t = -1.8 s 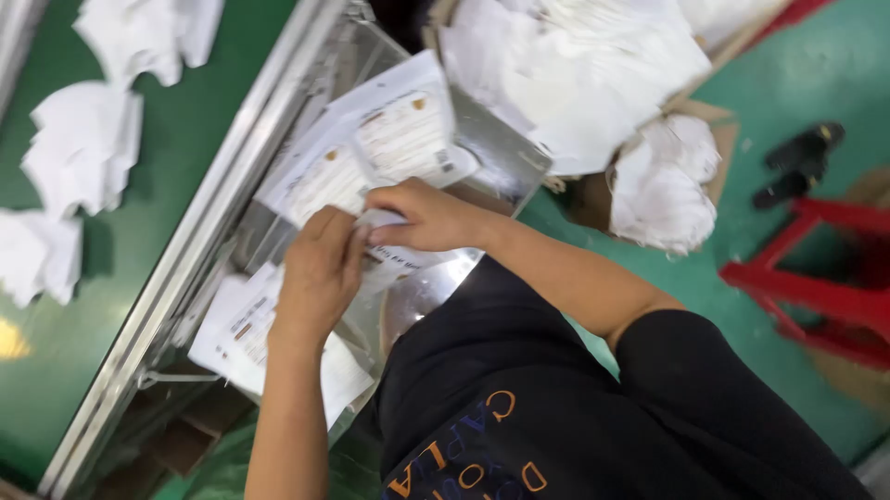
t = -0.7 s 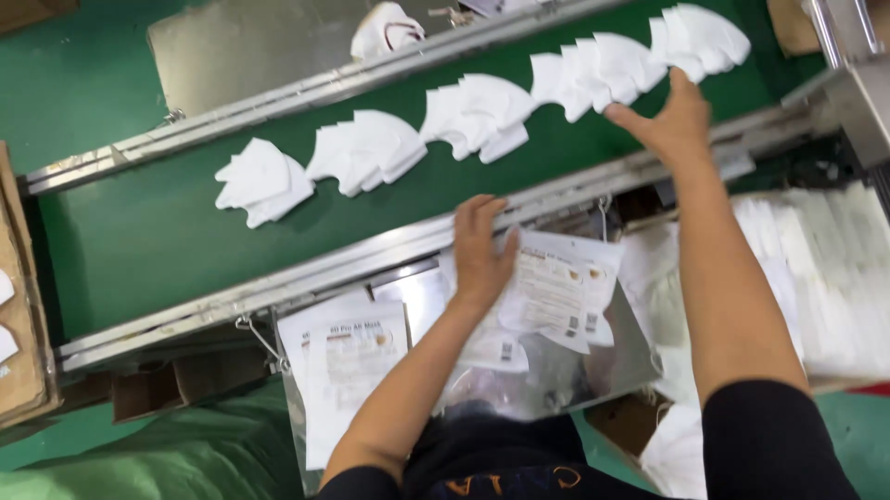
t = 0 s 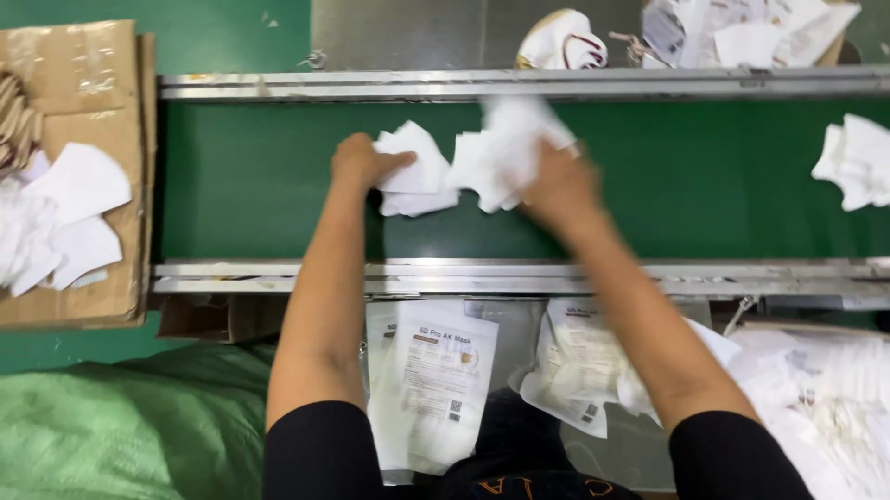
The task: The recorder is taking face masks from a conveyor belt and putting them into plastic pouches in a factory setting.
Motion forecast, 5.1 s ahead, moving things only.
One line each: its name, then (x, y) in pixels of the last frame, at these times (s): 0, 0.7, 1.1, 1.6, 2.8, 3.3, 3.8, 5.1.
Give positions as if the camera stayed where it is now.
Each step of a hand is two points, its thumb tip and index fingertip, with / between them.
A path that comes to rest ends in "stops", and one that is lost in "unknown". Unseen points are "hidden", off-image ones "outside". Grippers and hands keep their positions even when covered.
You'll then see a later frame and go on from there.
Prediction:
stack of white face masks: (417, 169) (489, 200) (488, 200) (500, 224) (579, 215) (529, 220) (471, 218) (598, 372)
printed plastic mask pouch: (442, 382) (442, 382) (442, 382) (442, 382) (442, 382) (442, 382) (442, 382) (523, 363)
left hand: (412, 159)/(368, 151) (478, 199)/(464, 146) (488, 224)/(459, 142) (491, 244)/(486, 165) (539, 220)/(502, 107) (527, 239)/(527, 152) (463, 224)/(452, 169) (517, 382)/(507, 359)
right hand: (503, 177)/(541, 137) (512, 223)/(562, 106) (487, 222)/(480, 149) (504, 231)/(515, 145) (552, 185)/(575, 165) (524, 237)/(536, 159) (464, 235)/(481, 179) (571, 337)/(574, 289)

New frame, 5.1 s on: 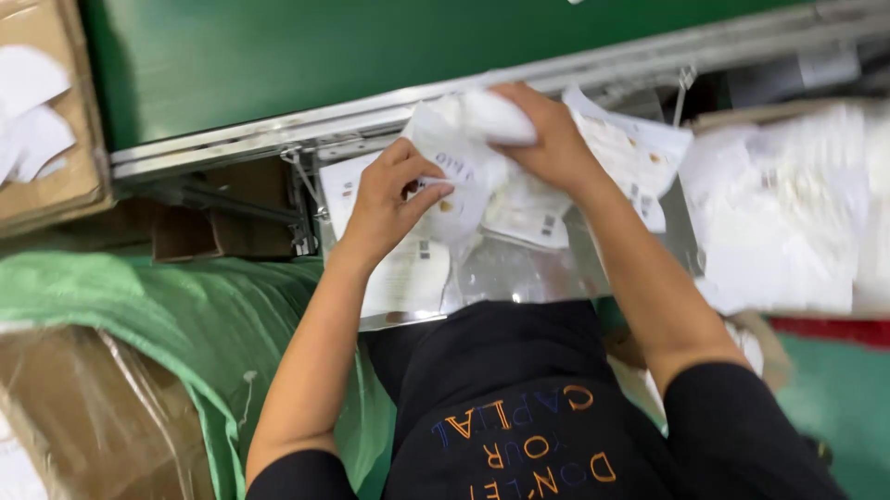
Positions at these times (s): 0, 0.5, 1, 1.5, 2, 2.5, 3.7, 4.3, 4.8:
printed plastic mask pouch: (528, 211) (528, 211) (528, 211) (528, 211) (528, 211) (528, 211) (504, 161) hidden hidden
bunch of filled mask pouches: (633, 153) (633, 153) (633, 153) (633, 153) (633, 153) (633, 153) (683, 106) hidden hidden
stack of white face masks: (489, 118) (500, 122) (471, 137) (475, 177) hidden hidden hidden hidden hidden
printed plastic mask pouch: (452, 174) (421, 169) (449, 173) (469, 195) (487, 216) (485, 231) (426, 140) hidden hidden
left hand: (452, 198)/(440, 178) (478, 212)/(479, 202) (472, 185)/(458, 142) (478, 201)/(450, 159) (475, 193)/(467, 184) (482, 196)/(474, 191) (391, 169)/(419, 139) outside/(19, 463) unknown
right hand: (499, 144)/(489, 89) (502, 139)/(493, 102) (506, 172)/(478, 134) (513, 201)/(498, 185) (496, 212)/(481, 204) (502, 223)/(512, 211) (714, 159)/(716, 81) outside (758, 123)/(758, 118)

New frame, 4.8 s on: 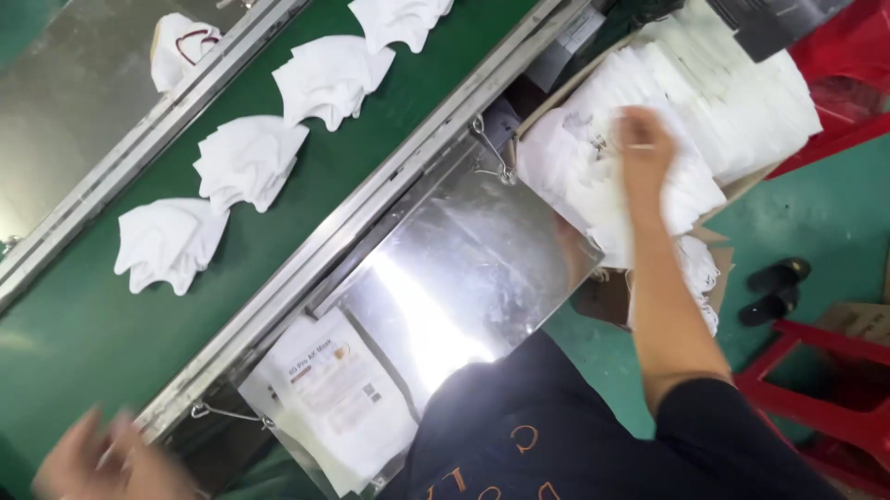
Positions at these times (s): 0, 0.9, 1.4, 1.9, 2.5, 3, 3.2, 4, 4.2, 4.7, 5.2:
stack of white face masks: (170, 243) (242, 192) (205, 228) (283, 189) (341, 151) (342, 162) (355, 132) (434, 286) (430, 286) (436, 241) (438, 249)
printed plastic mask pouch: (341, 393) (341, 393) (341, 393) (341, 393) (341, 393) (341, 393) (341, 393) (341, 393) (341, 393) (354, 350) (444, 317)
right hand: (616, 128)/(614, 124) (401, 109)/(407, 63) (295, 181)/(280, 151) (358, 148)/(363, 149) (358, 159)/(354, 52) (348, 142)/(341, 119) (356, 105)/(350, 107) (436, 288)/(429, 248) (438, 304)/(427, 257) (452, 232)/(447, 206) (435, 281)/(423, 250)

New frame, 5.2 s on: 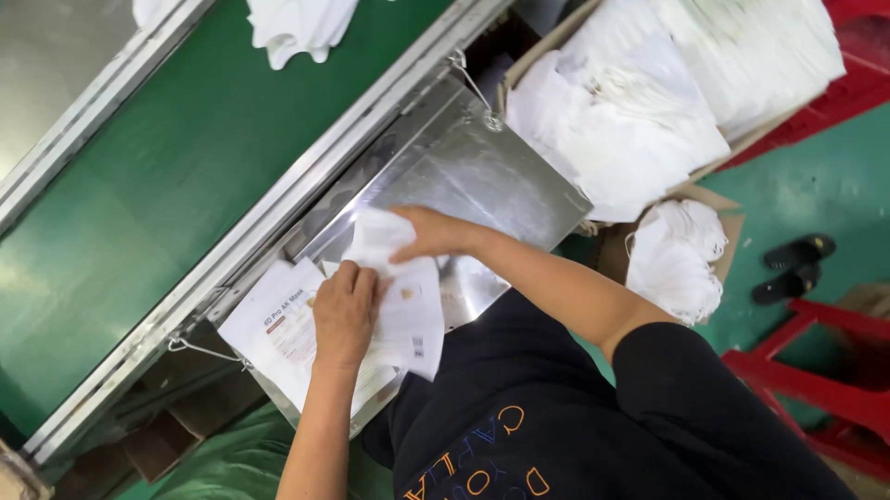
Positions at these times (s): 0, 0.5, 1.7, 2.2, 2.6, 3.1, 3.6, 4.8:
stack of white face masks: (382, 239) (419, 265) (392, 259) hidden hidden hidden hidden hidden
printed plastic mask pouch: (403, 308) (362, 360) (399, 289) (421, 271) (400, 285) (396, 240) (402, 235) (402, 235)
small bunch of white face masks: hidden hidden hidden hidden hidden hidden (616, 225) (519, 256)
left hand: (388, 283)/(371, 274) (372, 269)/(371, 256) (392, 279)/(362, 258) (429, 274)/(398, 249) (378, 272)/(376, 272) (391, 211)/(381, 189) (584, 212)/(597, 189) (513, 241)/(501, 232)
right hand: (395, 262)/(379, 228) (410, 261)/(373, 219) (425, 275)/(398, 247) (443, 264)/(430, 258) (413, 264)/(409, 248) (563, 264)/(575, 261) (620, 250)/(654, 236) (617, 212)/(632, 203)

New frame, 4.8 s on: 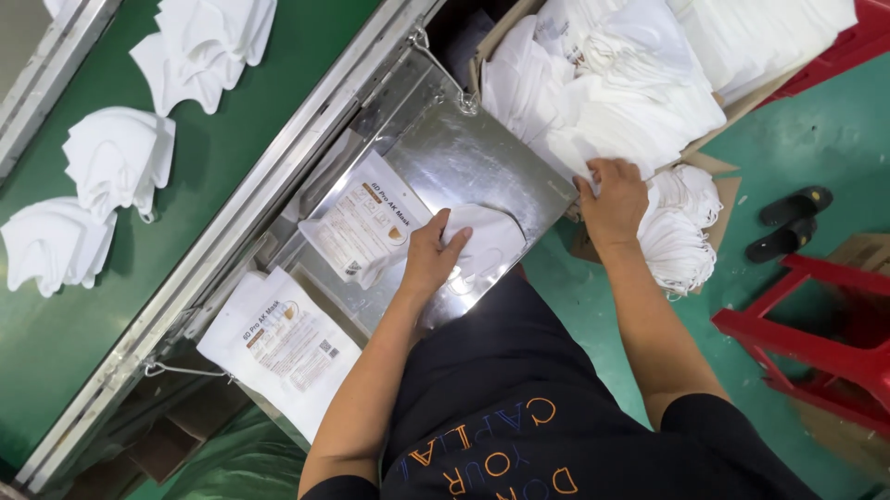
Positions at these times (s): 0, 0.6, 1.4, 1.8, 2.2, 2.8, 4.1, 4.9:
small bunch of white face masks: (480, 243) (434, 207) (58, 249) hidden hidden hidden hidden hidden
small bunch of white face masks: (598, 150) (577, 149) hidden hidden hidden hidden hidden hidden
stack of white face masks: (57, 243) (57, 243) (74, 227) (82, 219) (55, 256) (80, 239) (318, 332) (319, 267)
printed plastic mask pouch: (289, 350) (289, 350) (289, 350) (289, 350) (289, 350) (289, 350) (289, 350) (312, 354)
left hand: (470, 229)/(458, 221) (413, 198)/(414, 184) (22, 256)/(23, 240) (78, 252)/(57, 263) (30, 242)/(29, 238) (148, 248)/(59, 222) (353, 338)/(294, 299) (252, 329)/(241, 327)
right hand: (578, 179)/(592, 168) (602, 163)/(603, 131) (204, 121)/(177, 35) (120, 223)/(92, 177) (118, 277)/(57, 221) (125, 261)/(27, 207) (329, 337)/(305, 301) (340, 250)/(326, 214)

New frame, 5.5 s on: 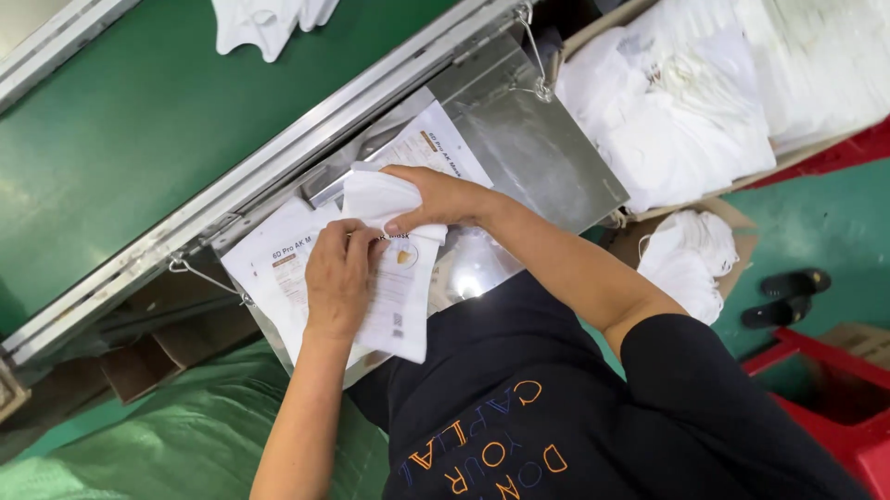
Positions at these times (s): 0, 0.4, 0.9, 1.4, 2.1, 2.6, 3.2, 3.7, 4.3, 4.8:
stack of white face masks: (382, 199) (384, 197) (386, 134) (401, 168) (368, 154) (371, 162) (361, 192) (368, 208) hidden hidden
printed plastic mask pouch: (394, 292) (407, 277) (378, 239) (363, 296) (353, 277) (355, 278) (364, 253) (376, 250) (373, 241) (359, 246)
left hand: (382, 245)/(372, 234) (384, 251)/(372, 238) (383, 233)/(371, 223) (379, 251)/(381, 233) (397, 244)/(393, 237) (388, 242)/(383, 233) (379, 243)/(312, 192) (391, 243)/(354, 205) (361, 215)/(353, 207) (353, 220)/(343, 216)
right hand: (389, 234)/(367, 188) (398, 231)/(373, 183) (402, 181)/(385, 141) (406, 177)/(375, 148) (387, 174)/(343, 129) (389, 184)/(361, 151) (412, 211)/(381, 188) (424, 225)/(404, 213) (386, 215)/(371, 174) (373, 236)/(378, 222)

